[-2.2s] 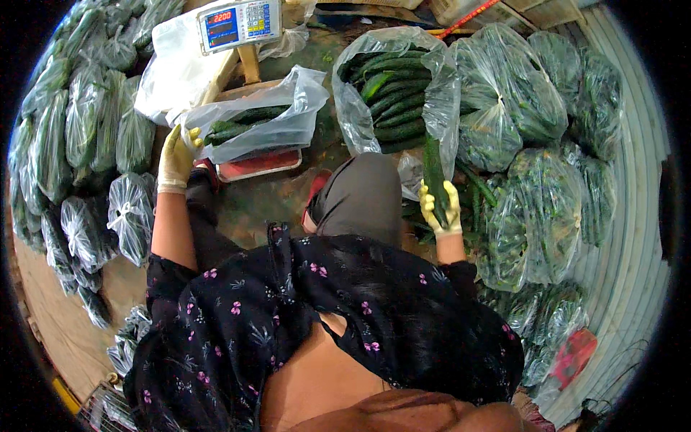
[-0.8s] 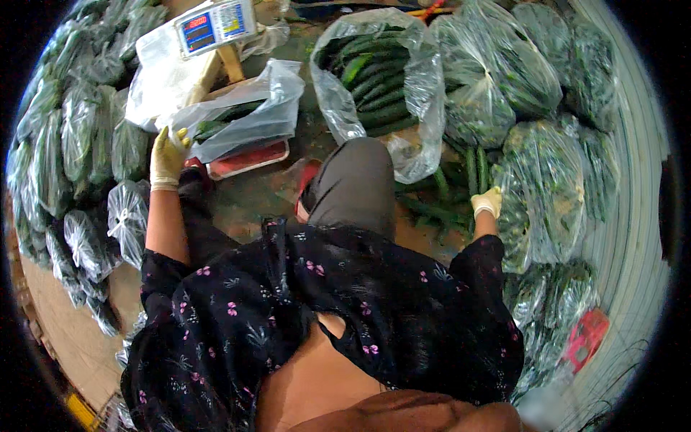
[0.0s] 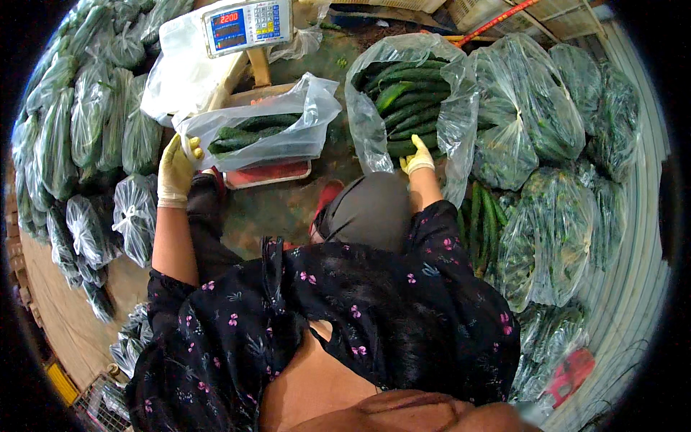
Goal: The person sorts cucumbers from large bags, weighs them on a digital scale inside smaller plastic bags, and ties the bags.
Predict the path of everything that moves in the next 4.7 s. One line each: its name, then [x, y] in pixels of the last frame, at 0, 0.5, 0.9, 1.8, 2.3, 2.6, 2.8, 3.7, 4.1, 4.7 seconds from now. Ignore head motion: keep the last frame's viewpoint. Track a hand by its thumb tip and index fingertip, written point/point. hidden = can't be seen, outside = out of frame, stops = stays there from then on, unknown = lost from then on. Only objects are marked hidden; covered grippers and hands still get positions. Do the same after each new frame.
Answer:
clear plastic bag of cucumbers: [259, 130] [263, 129] [265, 123] [240, 141] [240, 141] [240, 141] [240, 141] [240, 141] [240, 141] [252, 138]
long green cucumber: [412, 145] [459, 201] [450, 217] [186, 273] [197, 290] [186, 300] [198, 299] [173, 281] [155, 302] [66, 212]
left hand: [173, 141]/[189, 133] [177, 133]/[193, 127] [185, 129]/[198, 124] [259, 156]/[271, 153] [267, 175]/[274, 169] [268, 184]/[272, 174] [277, 195]/[281, 171] [265, 168]/[273, 168] [257, 215]/[267, 187] [213, 145]/[193, 135]
right hand: [415, 134]/[411, 140] [470, 197]/[445, 185] [474, 205]/[437, 189] [341, 171]/[310, 182] [341, 191]/[316, 196] [336, 201]/[316, 195] [344, 195]/[315, 202] [335, 251]/[313, 217] [350, 230]/[310, 193] [273, 153]/[271, 101]

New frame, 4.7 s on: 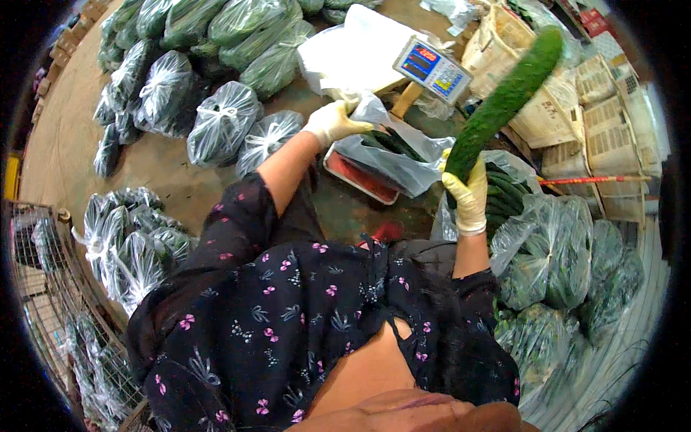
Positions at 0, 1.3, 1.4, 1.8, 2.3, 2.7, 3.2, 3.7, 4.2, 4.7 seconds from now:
clear plastic bag of cucumbers: [391, 149] [387, 147] [386, 149] [390, 148] [386, 154] [389, 150] [389, 153] [389, 149] [387, 150] [393, 169]
long green cucumber: [499, 108] [400, 137] [402, 138] [394, 138] [394, 138] [394, 138] [394, 138] [394, 138] [394, 138] hidden
slender green cucumber: hidden hidden hidden hidden [371, 168] [375, 165] [422, 148] [503, 220] [486, 219] hidden
left hand: [371, 130]/[350, 108] [357, 95]/[347, 95] [348, 91]/[336, 92] [358, 100]/[346, 90] [374, 119]/[373, 121] [373, 116]/[371, 114] [372, 107]/[367, 101] [355, 101]/[350, 98] [362, 110]/[345, 103] [399, 144]/[391, 151]
right hand: [442, 176]/[455, 143] [416, 170]/[422, 153] [426, 169]/[432, 153] [437, 160]/[441, 151] [380, 179]/[389, 161] [391, 176]/[393, 161] [449, 177]/[455, 162] [491, 249]/[490, 245] [477, 221]/[493, 219] [447, 198]/[447, 199]

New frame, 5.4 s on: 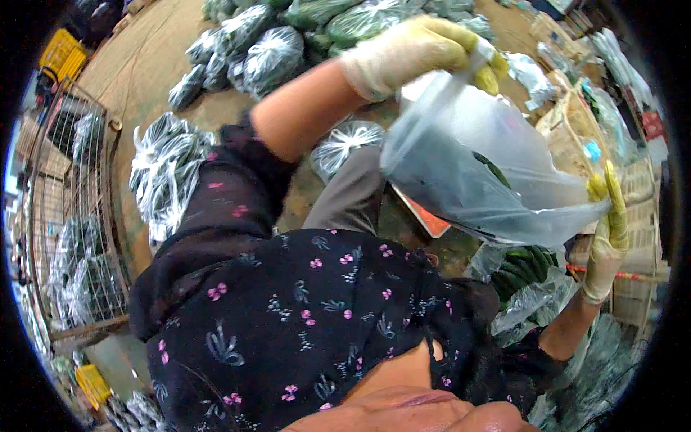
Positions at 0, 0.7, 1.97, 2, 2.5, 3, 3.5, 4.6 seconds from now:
clear plastic bag of cucumbers: [475, 173] [381, 216] [369, 197] [370, 198] [373, 202] [373, 191] stops
left hand: [471, 66]/[490, 74] [422, 241]/[432, 234] [413, 167]/[413, 169] [414, 165]/[414, 168] [414, 172]/[415, 188] [419, 201]/[419, 203] [406, 169]/[416, 162] [386, 155]/[386, 150]
right hand: [593, 203]/[602, 170] [450, 208]/[438, 175] [425, 212]/[428, 186] [427, 213]/[429, 186] [438, 180]/[441, 154] [421, 198]/[434, 149] [405, 186]/[413, 154] [398, 207]/[400, 182]

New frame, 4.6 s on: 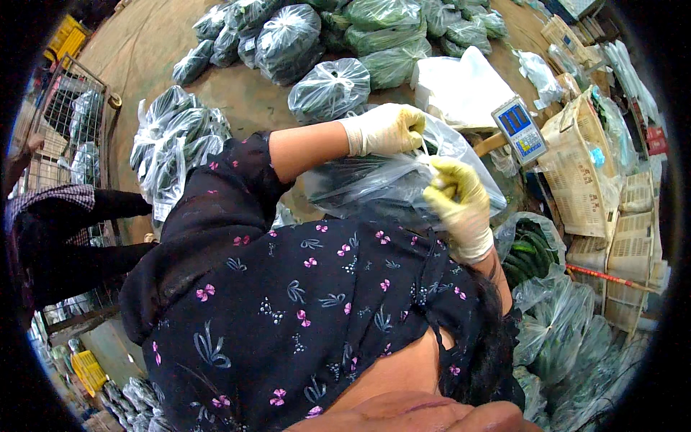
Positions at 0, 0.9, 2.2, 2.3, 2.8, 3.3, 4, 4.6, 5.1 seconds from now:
clear plastic bag of cucumbers: [399, 178] [395, 186] [393, 180] [395, 180] [389, 165] [407, 170] [365, 115] [359, 121] [369, 100]
left hand: [416, 141]/[416, 137] [428, 159]/[425, 161] [430, 153]/[421, 146] [428, 151]/[419, 146] [415, 212]/[437, 179] [410, 163]/[412, 157] [366, 92]/[366, 92] [359, 121]/[358, 113] [442, 139]/[450, 130]
right hand: [428, 194]/[433, 170] [451, 178]/[458, 173] [414, 207]/[422, 203] [420, 206]/[426, 202] [448, 206]/[450, 193] [525, 210]/[522, 201] [513, 197]/[512, 191] [493, 223]/[493, 218] [479, 373]/[470, 380]

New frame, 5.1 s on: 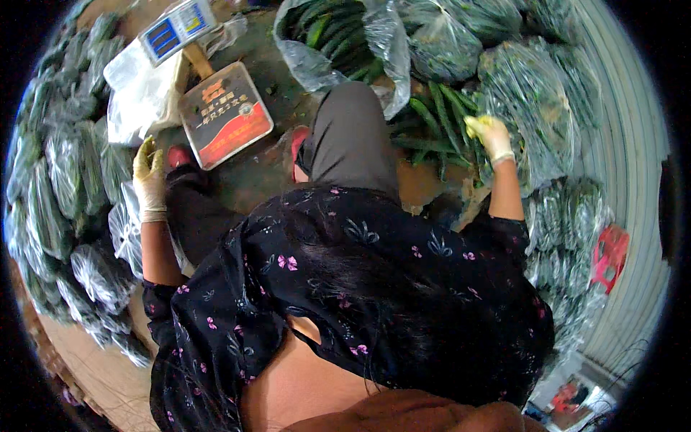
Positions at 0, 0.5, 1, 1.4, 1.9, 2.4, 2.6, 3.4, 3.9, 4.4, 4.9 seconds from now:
empty translucent plastic bag: hidden hidden hidden hidden hidden hidden hidden [124, 113] [116, 102] [105, 61] [252, 125]
left hand: [158, 151]/[150, 139] [219, 129]/[216, 121] [162, 155]/[159, 153] [134, 118]/[126, 121] [139, 107]/[134, 108] [92, 92]/[90, 96] [106, 113]/[105, 114] [134, 93]/[130, 92] [125, 82]/[125, 84] [72, 71]/[80, 65] [239, 139]/[219, 152]
right hand: [464, 122]/[470, 134] [427, 161]/[428, 161] [328, 69]/[322, 63] [279, 96]/[274, 93] [265, 113]/[263, 110] [273, 118]/[268, 114] [275, 123]/[270, 119] [270, 111]/[265, 110] [275, 125]/[269, 122] [251, 115]/[250, 112] [242, 107]/[240, 108]

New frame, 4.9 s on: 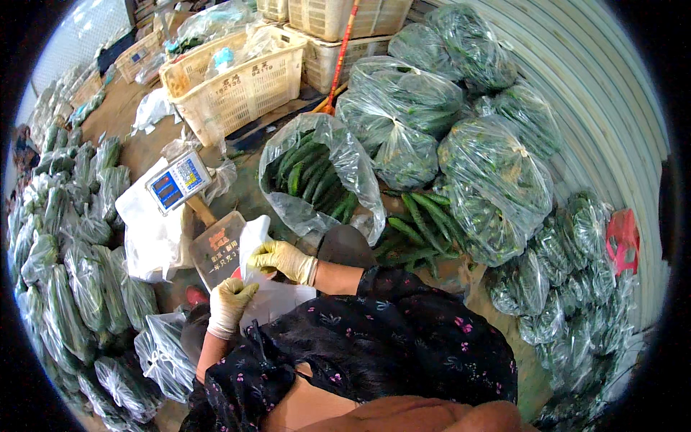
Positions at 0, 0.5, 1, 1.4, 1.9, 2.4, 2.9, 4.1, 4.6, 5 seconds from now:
empty translucent plastic bag: [265, 275] [271, 286] [280, 291] [270, 297] [239, 280] [245, 308] [256, 257] [239, 276] [242, 299] [232, 284]
left hand: [256, 288]/[241, 299] [259, 290]/[246, 303] [259, 295]/[259, 300] [250, 312]/[255, 305] [159, 317]/[163, 313] [241, 294]/[237, 279] [210, 289]/[187, 274] [196, 305]/[207, 305] [186, 311]/[193, 291] [178, 287]/[183, 271]
right hand: [253, 262]/[251, 262] [258, 262]/[255, 265] [261, 286]/[259, 283] [259, 321]/[251, 312] [321, 222]/[328, 222] [238, 291]/[224, 262] [271, 237]/[271, 225] [262, 245]/[257, 227] [383, 184]/[386, 174] [360, 198]/[370, 196]

